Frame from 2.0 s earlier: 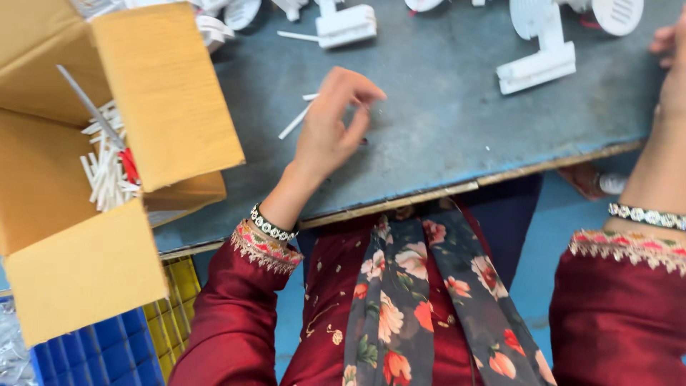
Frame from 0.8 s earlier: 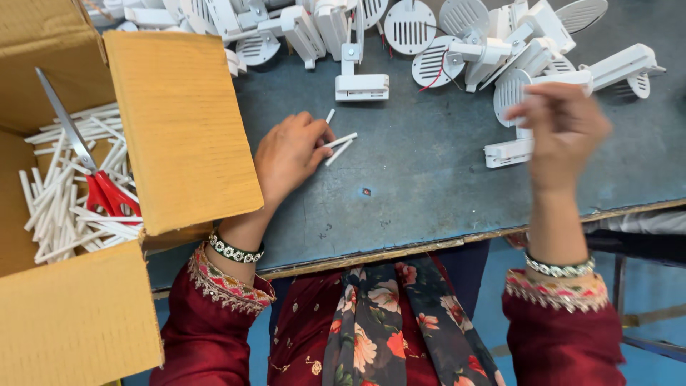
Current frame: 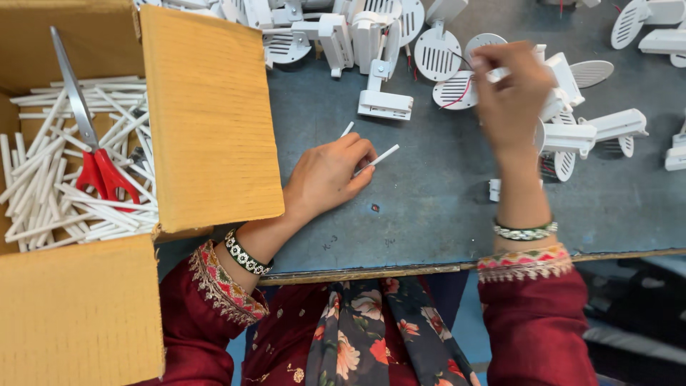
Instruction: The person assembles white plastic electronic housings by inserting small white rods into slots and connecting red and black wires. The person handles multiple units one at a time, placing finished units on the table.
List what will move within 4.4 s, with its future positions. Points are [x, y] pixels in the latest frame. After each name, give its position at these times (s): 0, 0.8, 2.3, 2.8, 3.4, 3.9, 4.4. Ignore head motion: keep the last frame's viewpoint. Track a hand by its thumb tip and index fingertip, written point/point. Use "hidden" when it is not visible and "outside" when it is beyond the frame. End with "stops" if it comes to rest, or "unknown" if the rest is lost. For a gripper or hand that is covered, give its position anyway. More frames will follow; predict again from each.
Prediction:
white housing with round slotted plate: [477, 86] [461, 107] [413, 199] [422, 199] [442, 161] [456, 169] [460, 173]
small white rod: [364, 165] [361, 140] [381, 137] [368, 133] [352, 122] [364, 142] [363, 150]
left hand: [371, 170]/[369, 162] [361, 145]/[368, 140] [416, 158]/[414, 154] [413, 159]/[399, 158] [382, 136]/[380, 143] [383, 146]/[389, 137] [374, 152]/[379, 146]
right hand: [474, 62]/[474, 57] [461, 117]/[466, 95] [429, 164]/[429, 160] [433, 172]/[431, 171] [415, 166]/[417, 159] [410, 165]/[416, 165] [409, 175]/[414, 172]

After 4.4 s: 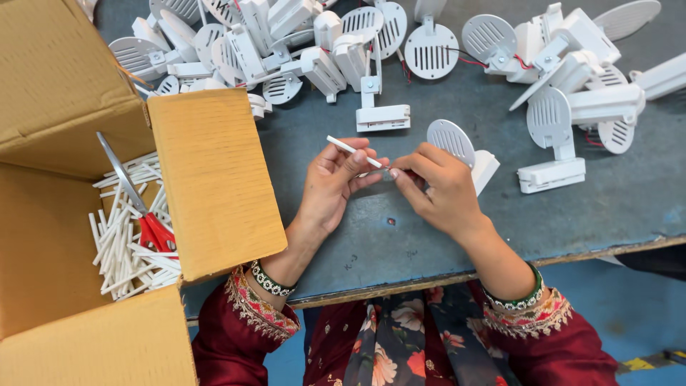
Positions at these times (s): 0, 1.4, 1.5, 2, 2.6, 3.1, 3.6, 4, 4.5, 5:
white housing with round slotted plate: [464, 158] [449, 159] [445, 160] [447, 159] [447, 158] stops
small white rod: [355, 152] [364, 173] [361, 176] [352, 157] [353, 160] [357, 165] [365, 170] [364, 169] [368, 175] [389, 186]
left hand: [357, 155]/[364, 146] [373, 180]/[377, 183] [371, 183]/[374, 186] [357, 160]/[364, 154] [358, 162]/[366, 157] [367, 169]/[369, 161] [374, 175]/[375, 167] [375, 174]/[376, 166] [381, 179]/[379, 177] [387, 189]/[386, 185]
right hand: [392, 172]/[398, 168] [384, 187]/[387, 180] [382, 191]/[384, 185] [388, 179]/[387, 174] [386, 180]/[385, 176] [392, 185]/[391, 171] [404, 184]/[397, 172] [411, 177]/[408, 168] [413, 177]/[406, 171] [407, 180]/[402, 171]

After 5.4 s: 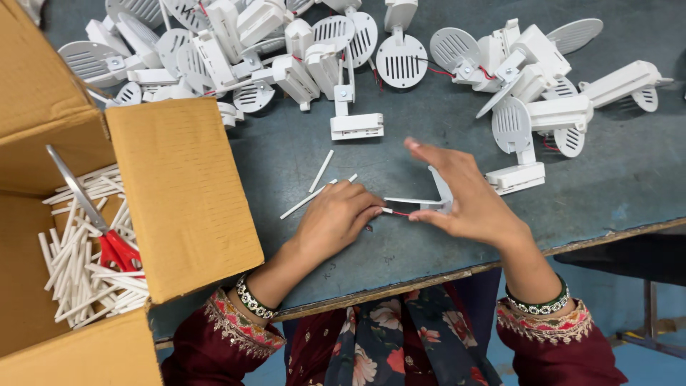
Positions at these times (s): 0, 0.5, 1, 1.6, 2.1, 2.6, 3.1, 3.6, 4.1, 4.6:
white housing with round slotted plate: [434, 196] [433, 194] [435, 196] [437, 198] [433, 195] [430, 195] [483, 185] outside [658, 28] outside
small white rod: [381, 209] [385, 208] [410, 216] [408, 213] [407, 210] [408, 209] [443, 203] [653, 128] [632, 50] [679, 37]
left hand: [380, 211]/[379, 205] [383, 212]/[384, 205] [403, 220]/[402, 214] [414, 216]/[410, 209] [395, 217]/[393, 199] [399, 197]/[398, 189] [373, 193]/[374, 182] [382, 202]/[383, 191] [372, 196]/[377, 186] [327, 167]/[327, 159]
right hand: [409, 226]/[411, 143] [414, 224]/[419, 145] [407, 208]/[417, 155] [407, 209]/[413, 162] [406, 204]/[413, 159] [404, 206]/[411, 161] [446, 211]/[475, 165] [636, 149]/outside [631, 69]/outside [611, 125]/[622, 112]

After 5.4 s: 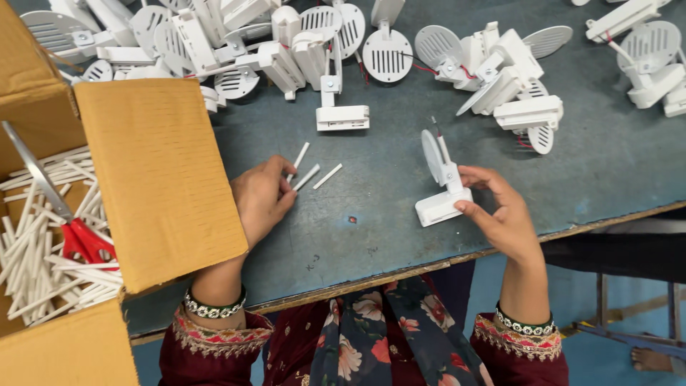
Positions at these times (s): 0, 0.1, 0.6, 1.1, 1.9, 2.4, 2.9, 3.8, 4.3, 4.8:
white housing with round slotted plate: [443, 186] [444, 183] [432, 178] [547, 142] [650, 96] stops
white housing with round slotted plate: [533, 120] [533, 120] [533, 120] [533, 120] [533, 120] [479, 172] [485, 169] [485, 209] [528, 202] [528, 202]
white housing with round slotted plate: [506, 90] [506, 90] [506, 90] [506, 90] [506, 90] [441, 152] [437, 164] [437, 164] [437, 164] [431, 164]
white housing with round slotted plate: [450, 58] [450, 58] [450, 58] [450, 58] [450, 58] [438, 80] stops
white housing with round slotted plate: [496, 72] [496, 72] [496, 72] [496, 72] [496, 72] [429, 109] [421, 111] stops
white housing with round slotted plate: [540, 43] [540, 43] [540, 43] [540, 43] [540, 43] [513, 76] [526, 66] stops
small white rod: [304, 179] [303, 160] [307, 159] [314, 164] [314, 148] [283, 163] [298, 156] [321, 168] [326, 169] [331, 186]
left hand: [292, 190]/[290, 172] [292, 181]/[292, 165] [304, 176]/[303, 161] [305, 183]/[305, 168] [303, 161]/[304, 149] [263, 155]/[265, 137] [292, 168]/[291, 159] [312, 175]/[312, 167] [318, 178]/[318, 168] [323, 191]/[319, 179]
right hand: [456, 203]/[461, 169] [457, 204]/[463, 169] [450, 194]/[447, 166] [548, 162]/[572, 142] [540, 74]/[550, 48] [490, 135]/[483, 123] [517, 138]/[516, 124] [481, 217]/[500, 206] [583, 174]/[590, 169] [405, 205]/[439, 167]

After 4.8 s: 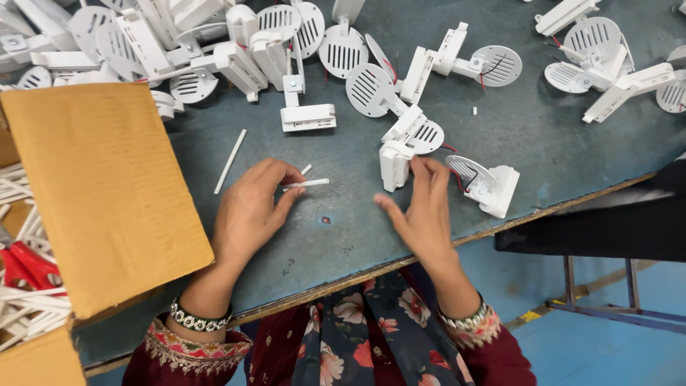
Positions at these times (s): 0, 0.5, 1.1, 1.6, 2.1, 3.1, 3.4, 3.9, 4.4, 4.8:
white housing with round slotted plate: [487, 187] [487, 187] [487, 187] [487, 187] [487, 187] [452, 177] [437, 170] [456, 127] [468, 99] [468, 99]
white housing with round slotted plate: [404, 158] [367, 195] [371, 207] [371, 207] [371, 207] [371, 207] [371, 207] [371, 207] [378, 204] [405, 223]
white housing with round slotted plate: [403, 73] [379, 90] [384, 92] [435, 95] [413, 30] stops
white housing with round slotted plate: [388, 105] [336, 116] [347, 112] stops
small white rod: [307, 183] [302, 175] [309, 178] [309, 185] [314, 182] [268, 198] stops
small white rod: [229, 161] [229, 161] [229, 161] [229, 161] [229, 161] [243, 151] [251, 145] [309, 169] [334, 139] [344, 125]
left hand: [299, 190]/[294, 178] [296, 182]/[290, 172] [303, 187]/[297, 177] [303, 191]/[299, 181] [306, 189]/[302, 180] [243, 167]/[233, 157] [248, 167]/[246, 158] [303, 184]/[304, 175] [335, 146]/[337, 136] [349, 133]/[353, 124]
right hand: [383, 199]/[412, 160] [395, 227]/[370, 204] [388, 134]/[399, 90] [443, 113]/[463, 85] [415, 134]/[413, 123] [449, 174]/[451, 162] [443, 176]/[456, 166] [435, 165]/[444, 138] [389, 161]/[381, 164] [392, 181]/[393, 196]

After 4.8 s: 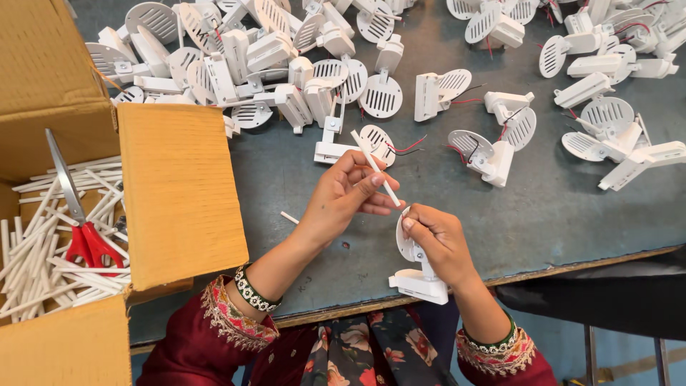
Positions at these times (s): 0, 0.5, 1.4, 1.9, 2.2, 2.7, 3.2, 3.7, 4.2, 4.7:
white housing with round slotted plate: [419, 263] [419, 262] [424, 257] [431, 256] [427, 255] [435, 242] [452, 254] [440, 254] [442, 255] [408, 284]
small white rod: [375, 168] [378, 173] [380, 183] [382, 189] [382, 179] [387, 180] [407, 179] [427, 180] [436, 178] [432, 197]
left hand: [377, 175]/[382, 168] [380, 180]/[382, 172] [391, 192]/[385, 184] [394, 201]/[394, 193] [404, 196]/[395, 192] [399, 195]/[400, 184] [416, 189]/[414, 182] [435, 197]/[418, 188] [443, 201]/[421, 187] [431, 220]/[421, 209]
right hand: [411, 222]/[410, 237] [404, 219]/[403, 231] [398, 215]/[398, 209] [421, 275]/[443, 227] [410, 268]/[433, 228] [422, 250]/[436, 218] [433, 215]/[433, 206] [428, 208]/[433, 203] [446, 234]/[454, 216] [412, 260]/[413, 237]

